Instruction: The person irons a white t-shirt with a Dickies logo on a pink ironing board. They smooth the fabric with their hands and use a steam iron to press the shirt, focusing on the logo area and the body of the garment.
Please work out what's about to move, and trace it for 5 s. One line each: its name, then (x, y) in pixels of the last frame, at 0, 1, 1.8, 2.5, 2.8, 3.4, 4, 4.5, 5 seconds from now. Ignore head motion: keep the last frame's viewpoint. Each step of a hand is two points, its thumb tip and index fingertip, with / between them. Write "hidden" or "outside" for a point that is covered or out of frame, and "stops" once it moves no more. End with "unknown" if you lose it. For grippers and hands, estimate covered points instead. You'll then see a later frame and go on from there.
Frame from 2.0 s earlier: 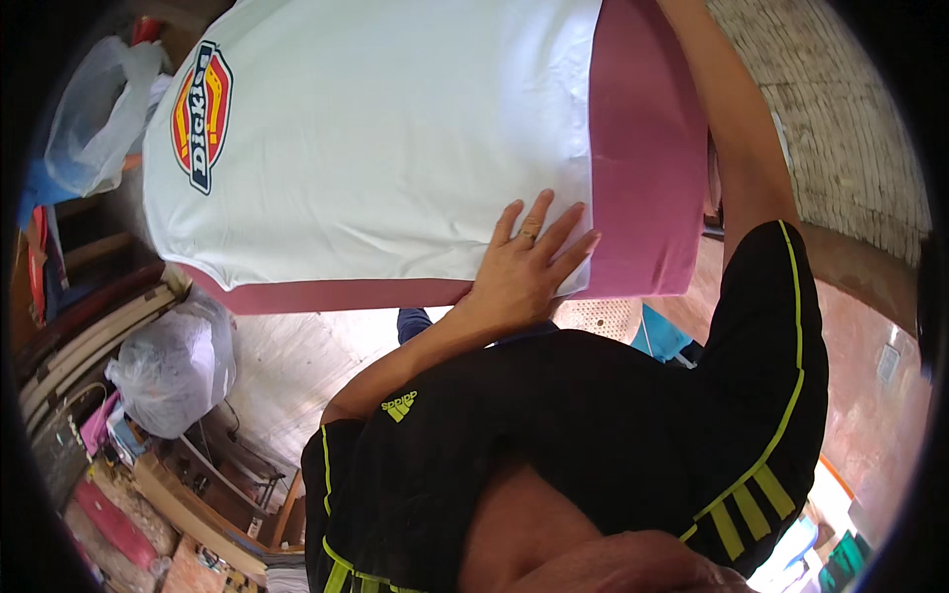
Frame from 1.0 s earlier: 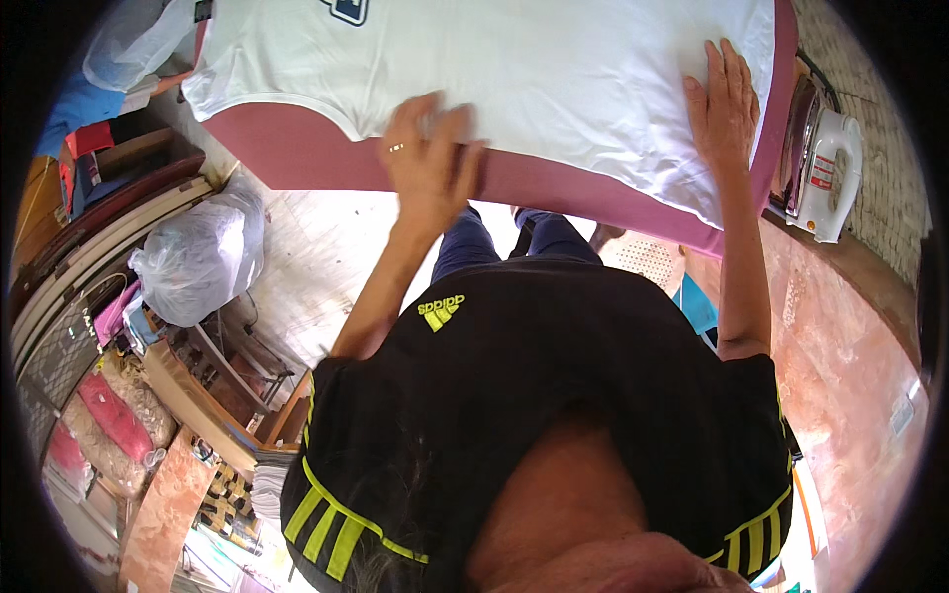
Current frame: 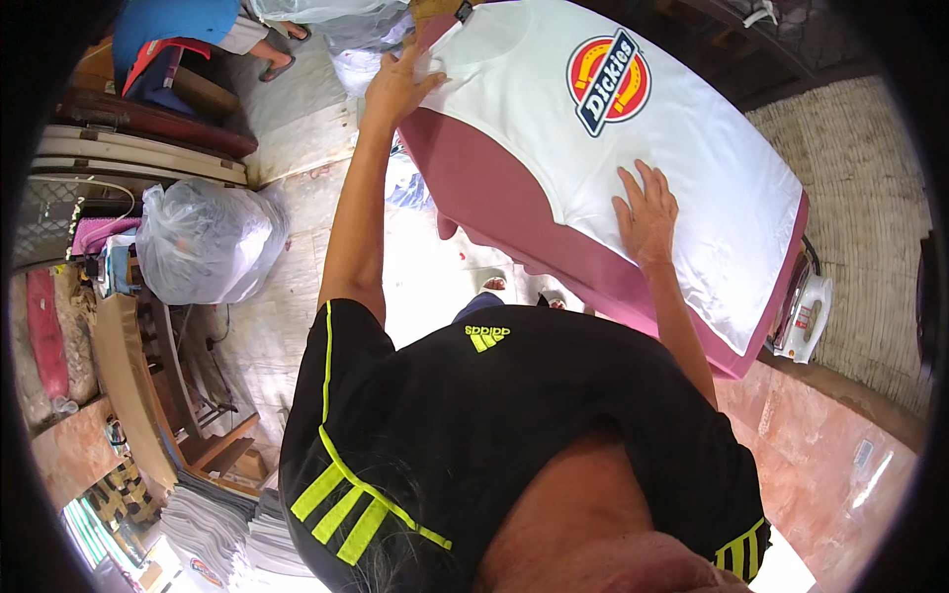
white sleeveless Dickies t-shirt: (652, 141) (647, 163) (628, 160) stops
white electric iron: (802, 311) (802, 311) (802, 311) (802, 311) (802, 311) (790, 310) (687, 127) (730, 195) (723, 216)
left hand: (438, 70)/(414, 54) (421, 75)/(396, 54) (596, 184)/(604, 138) (722, 286)/(745, 265) (697, 361)/(720, 343) (651, 167)/(645, 123) (600, 118)/(586, 80) (593, 123)/(581, 83) (589, 120)/(578, 79)
right hand: (623, 199)/(626, 172) (552, 237)/(557, 192) (639, 193)/(662, 161) (715, 297)/(743, 282) (783, 330)/(796, 320) (804, 305)/(803, 304) (698, 99)/(704, 114) (748, 183)/(761, 191) (742, 211)/(757, 213)

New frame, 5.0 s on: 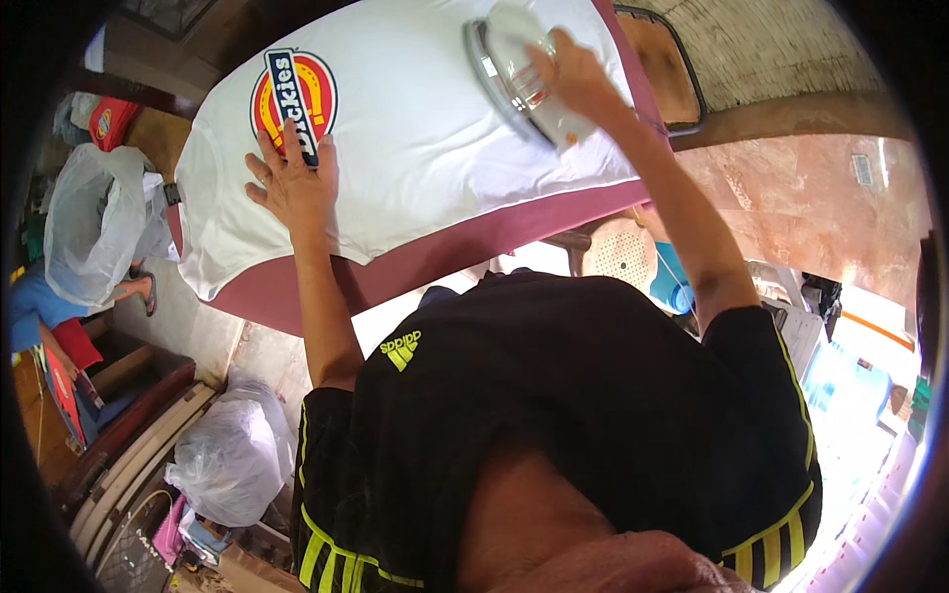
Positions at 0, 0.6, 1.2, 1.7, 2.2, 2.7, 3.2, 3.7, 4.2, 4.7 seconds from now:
white electric iron: (523, 77) (619, 23) (606, 140) (432, 41) (426, 49) (469, 137) (426, 217) (422, 232) (470, 55) (524, 108)
left hand: (330, 141)/(290, 122) (330, 139)/(291, 118) (321, 147)/(282, 127) (332, 143)/(293, 124) (341, 177)/(297, 153) (297, 206)/(256, 193) (365, 253)/(361, 246) (324, 228)/(319, 211) (427, 184)/(406, 147) (472, 229)/(475, 224)
right hand: (535, 55)/(552, 41) outside (625, 138)/(628, 113) (417, 14)/(436, 4) (403, 8)/(430, 2) (471, 124)/(480, 103) (411, 200)/(426, 175) (420, 220)/(438, 196) (461, 16)/(482, 1) (544, 103)/(549, 81)

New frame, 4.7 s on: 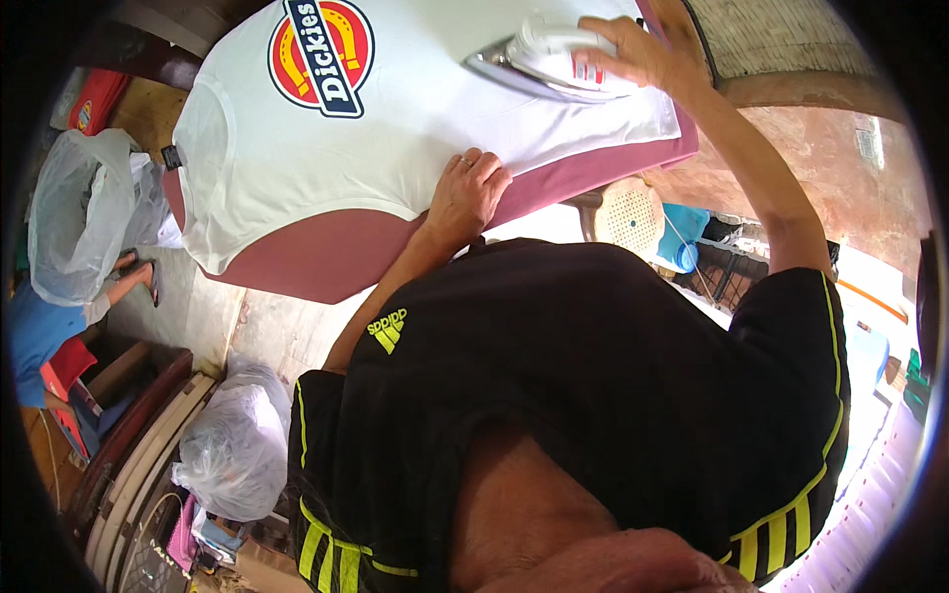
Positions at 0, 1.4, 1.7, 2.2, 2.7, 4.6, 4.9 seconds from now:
white sleeveless Dickies t-shirt: (423, 74) (423, 74) (423, 74) (423, 74) (423, 74) (454, 49) (453, 50)
white electric iron: (556, 64) outside (593, 44) (621, 38) outside (477, 171) (413, 201)
left hand: (503, 183)/(507, 178) (507, 149)/(474, 89) (498, 89)/(464, 47) (500, 91)/(461, 47) (505, 88)/(466, 43) (216, 218)/(214, 236) (201, 239)/(204, 235)
right hand: (580, 60)/(580, 40) outside (607, 30)/(615, 24) (629, 29)/(639, 14) outside (484, 153)/(503, 133) (419, 199)/(439, 169)

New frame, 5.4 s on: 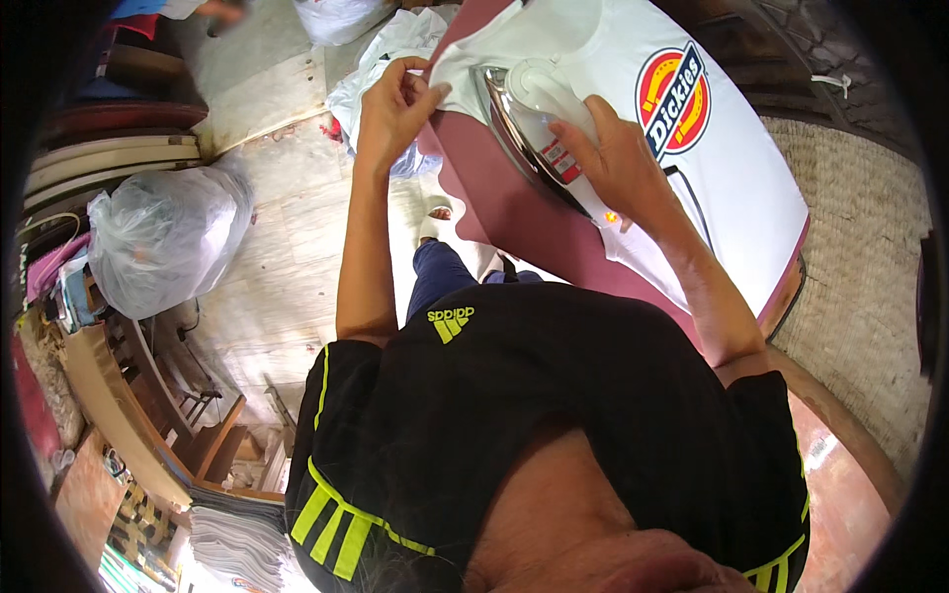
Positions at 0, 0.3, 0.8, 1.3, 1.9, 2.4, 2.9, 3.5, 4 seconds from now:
white sleeveless Dickies t-shirt: (704, 178) (703, 175) (696, 186) (682, 187) (688, 192) (662, 179) stops
white electric iron: (546, 133) (482, 93) (525, 109) (637, 268) (515, 98) (638, 243) (697, 211) (765, 261) (723, 337)
left hand: (439, 81)/(428, 69) (396, 93)/(394, 85) (429, 57)/(419, 57) (453, 64)/(428, 66) (421, 36)/(425, 38) (597, 154)/(607, 126) (610, 214)/(632, 171) (606, 204)/(624, 162) (599, 190)/(611, 150)
right hand: (554, 125)/(581, 126) (497, 93)/(526, 83) (540, 104)/(559, 96) (658, 280)/(666, 274) (514, 101)/(541, 86) (652, 251)/(662, 242) (714, 209)/(710, 206) (790, 253)/(799, 248) (715, 352)/(726, 342)

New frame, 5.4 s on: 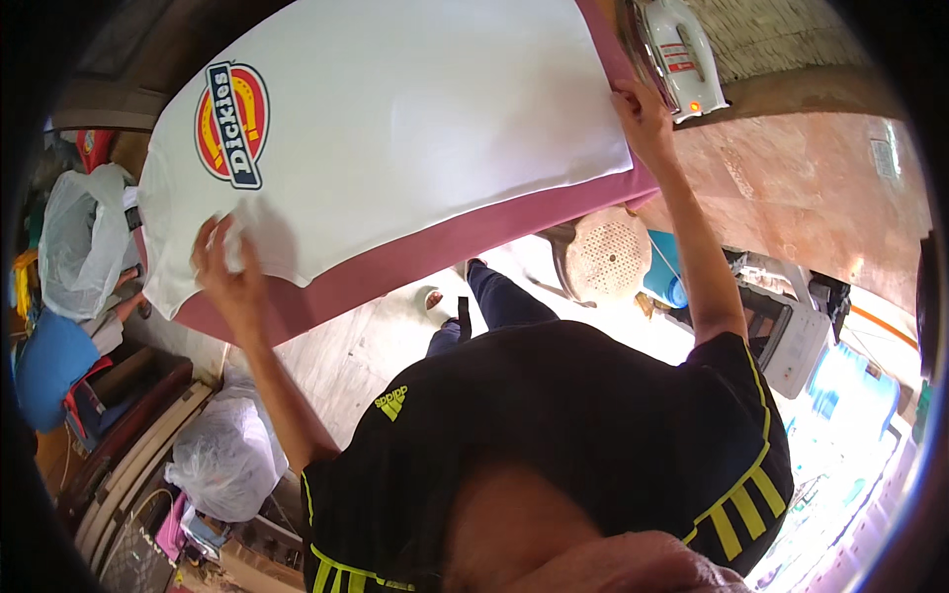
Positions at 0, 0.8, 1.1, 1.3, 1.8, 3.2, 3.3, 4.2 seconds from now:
white sleeveless Dickies t-shirt: (378, 119) (364, 130) (373, 119) (371, 138) (371, 138) (339, 104) (342, 108) (381, 176)
left hand: (242, 238)/(230, 219) (579, 76)/(588, 71) (594, 48)/(603, 39) (531, 64)/(537, 35) (455, 127)/(441, 95) (186, 299)/(185, 279) (185, 312)/(183, 292) (229, 355)/(212, 339)
right hand: (609, 98)/(616, 87) (613, 91)/(609, 83) (568, 74)/(551, 63) (566, 102)/(547, 95) (628, 151)/(611, 149) (665, 115)/(643, 98) (679, 124)/(659, 106) (628, 242)/(620, 224)

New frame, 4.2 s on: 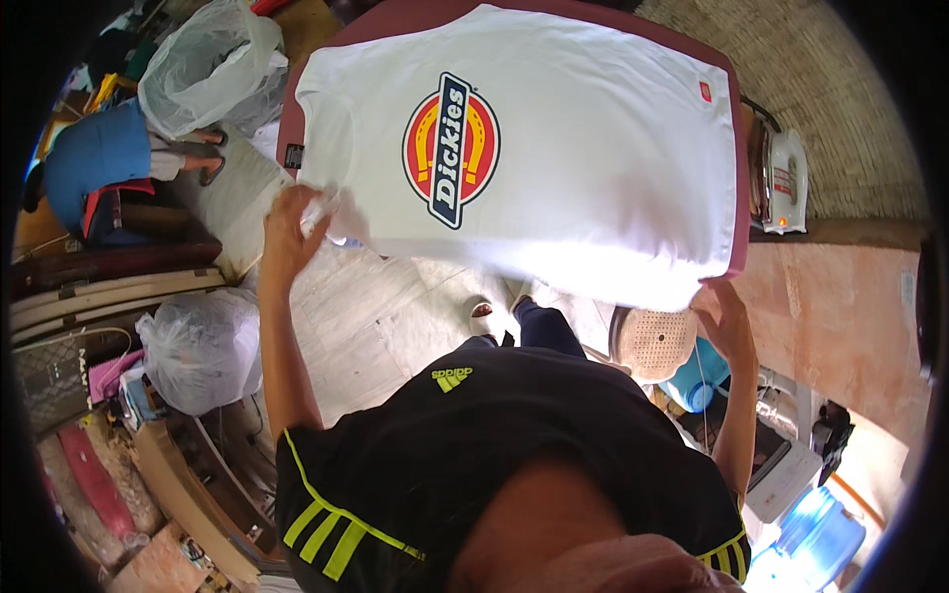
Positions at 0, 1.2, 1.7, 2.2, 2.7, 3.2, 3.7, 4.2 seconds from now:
white electric iron: (781, 181) (781, 181) (781, 181) (780, 190) (749, 219) (736, 111) (730, 99) (698, 88)
left hand: (326, 214)/(322, 190) (499, 71)/(501, 34) (593, 105)/(607, 72) (713, 112)/(719, 82) (707, 99)/(717, 81) (653, 65)/(647, 47) (640, 47)/(631, 42) (624, 44)/(616, 35)
right hand: (705, 302)/(706, 284) (509, 16)/(513, 5) (709, 87)/(720, 70) (788, 178)/(793, 180) (762, 226)/(771, 223) (740, 81)/(749, 84) (741, 82)/(746, 97) (699, 82)/(713, 87)

